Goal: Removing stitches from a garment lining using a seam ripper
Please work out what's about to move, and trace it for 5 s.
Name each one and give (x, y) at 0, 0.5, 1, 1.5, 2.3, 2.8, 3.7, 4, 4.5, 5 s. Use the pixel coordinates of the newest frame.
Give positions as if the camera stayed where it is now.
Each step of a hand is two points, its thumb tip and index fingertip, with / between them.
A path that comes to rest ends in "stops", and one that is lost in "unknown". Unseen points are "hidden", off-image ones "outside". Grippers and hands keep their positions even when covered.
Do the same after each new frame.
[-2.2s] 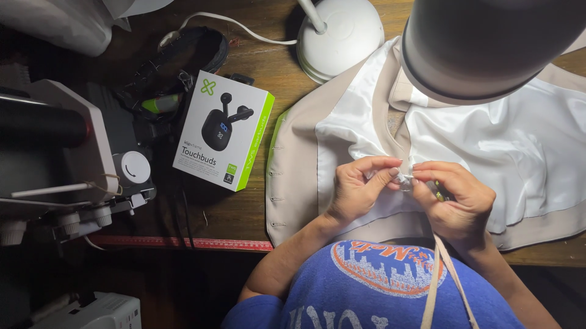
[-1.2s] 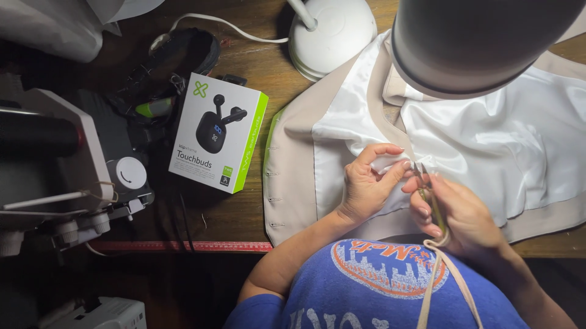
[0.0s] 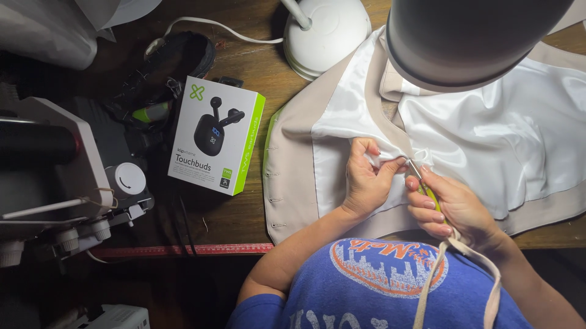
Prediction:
green-handled thread snips: (427, 189) (423, 192) (422, 193) (424, 188) (444, 175) (442, 183) (445, 176) (452, 170) (453, 195) (436, 190)
left hand: (403, 159)/(376, 155) (403, 156)/(374, 151) (398, 156)/(375, 149) (401, 157)/(375, 154) (404, 171)/(400, 161) (414, 172)/(406, 168) (416, 163)/(416, 165) (419, 161)/(415, 164) (420, 156)/(420, 160) (418, 154)/(422, 156)
right hand: (421, 166)/(413, 186) (416, 166)/(410, 186) (420, 167)/(407, 187) (418, 168)/(415, 188) (422, 161)/(418, 171) (423, 166)/(423, 162) (430, 161)/(430, 162) (431, 163)/(434, 165) (459, 172)/(426, 179) (435, 170)/(408, 180)

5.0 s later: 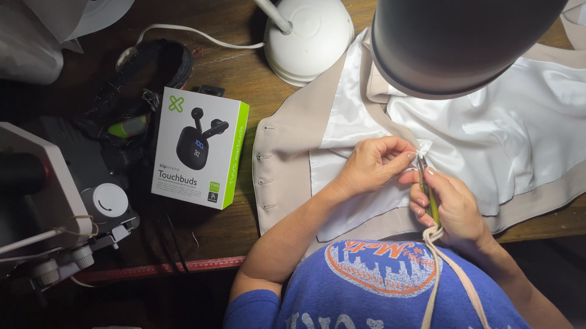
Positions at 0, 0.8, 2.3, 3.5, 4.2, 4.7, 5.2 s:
green-handled thread snips: (429, 190) (429, 191) (423, 186) (443, 171) (428, 191) stops
right hand: (427, 169)/(400, 181) (421, 169)/(411, 182) (422, 165)/(411, 182) (424, 161)/(423, 164) (429, 167)/(406, 188) (426, 165)/(412, 189) (425, 165)/(413, 186)

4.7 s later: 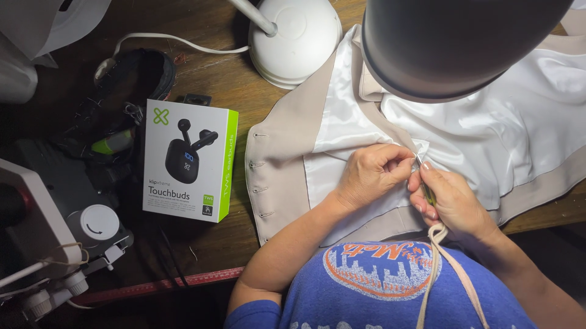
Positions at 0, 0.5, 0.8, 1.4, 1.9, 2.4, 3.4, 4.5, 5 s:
green-handled thread snips: (428, 191) (426, 190) (429, 191) (441, 166) (461, 165) (432, 176) (417, 182) (415, 181) (421, 188)
left hand: (406, 161)/(408, 161) (405, 160)/(407, 163) (404, 160)/(407, 162) (402, 159)/(404, 160) (382, 154)/(384, 159) (391, 160)/(386, 163) (389, 166)/(392, 160) (393, 171)/(393, 163) (386, 166)/(389, 162)
right hand: (423, 163)/(411, 188) (423, 164)/(412, 186) (421, 164)/(411, 188) (423, 156)/(424, 165) (443, 156)/(439, 162) (415, 160)/(415, 160) (413, 166)/(400, 190) (408, 166)/(402, 188) (412, 174)/(406, 195)

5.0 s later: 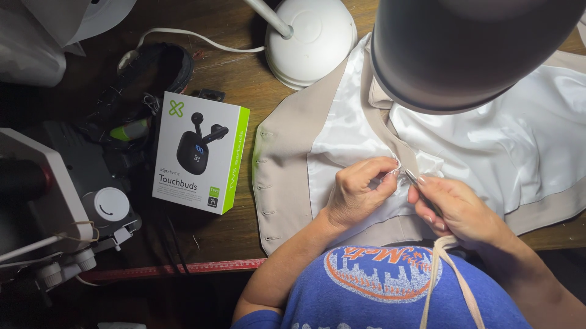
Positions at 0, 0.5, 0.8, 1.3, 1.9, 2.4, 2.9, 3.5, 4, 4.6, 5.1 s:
green-handled thread snips: (427, 196) (420, 191) (419, 191) (420, 191) (425, 195) (447, 185) (451, 194) (444, 196) (447, 189) (430, 200) (427, 201)
left hand: (392, 172)/(395, 168) (395, 175)/(398, 172) (396, 176)/(399, 172) (395, 176)/(399, 173) (388, 172)/(390, 170) (364, 170)/(360, 170) (402, 175)/(406, 170) (406, 176)/(408, 187) (409, 167)/(399, 170) (411, 162)/(402, 168) (411, 161)/(402, 167)
right hand: (419, 182)/(411, 202) (414, 173)/(407, 196) (413, 172)/(406, 195) (412, 174)/(407, 195) (424, 179)/(414, 193) (427, 170)/(428, 165) (428, 174)/(430, 179) (420, 171)/(426, 177) (427, 172)/(429, 173) (431, 179)/(409, 197) (425, 176)/(411, 193)

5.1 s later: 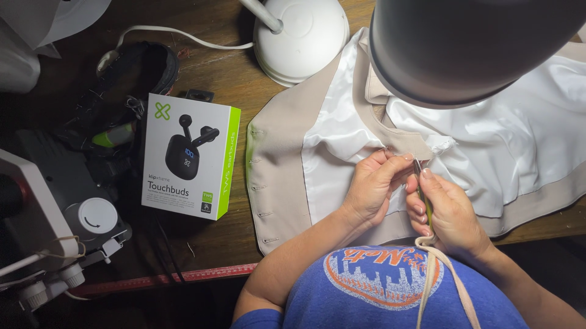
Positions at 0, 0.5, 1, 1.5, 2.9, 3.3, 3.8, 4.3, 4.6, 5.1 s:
green-handled thread snips: (426, 196) (424, 196) (424, 195) (426, 196) (442, 185) (452, 172) (447, 174) (457, 175) (434, 204) (422, 193)
left hand: (409, 157)/(400, 163) (410, 157)/(401, 164) (410, 157)/(404, 163) (409, 157)/(404, 164) (409, 157)/(418, 159) (409, 162)/(411, 162) (410, 158)/(414, 159) (404, 153)/(409, 158) (405, 154)/(407, 159) (402, 153)/(414, 155)
right hand: (423, 171)/(409, 189) (422, 167)/(408, 187) (421, 167)/(411, 188) (422, 168)/(413, 189) (443, 179)/(423, 184) (421, 163)/(419, 169) (420, 166)/(423, 171) (431, 163)/(431, 169) (432, 181)/(407, 199) (420, 166)/(399, 191)

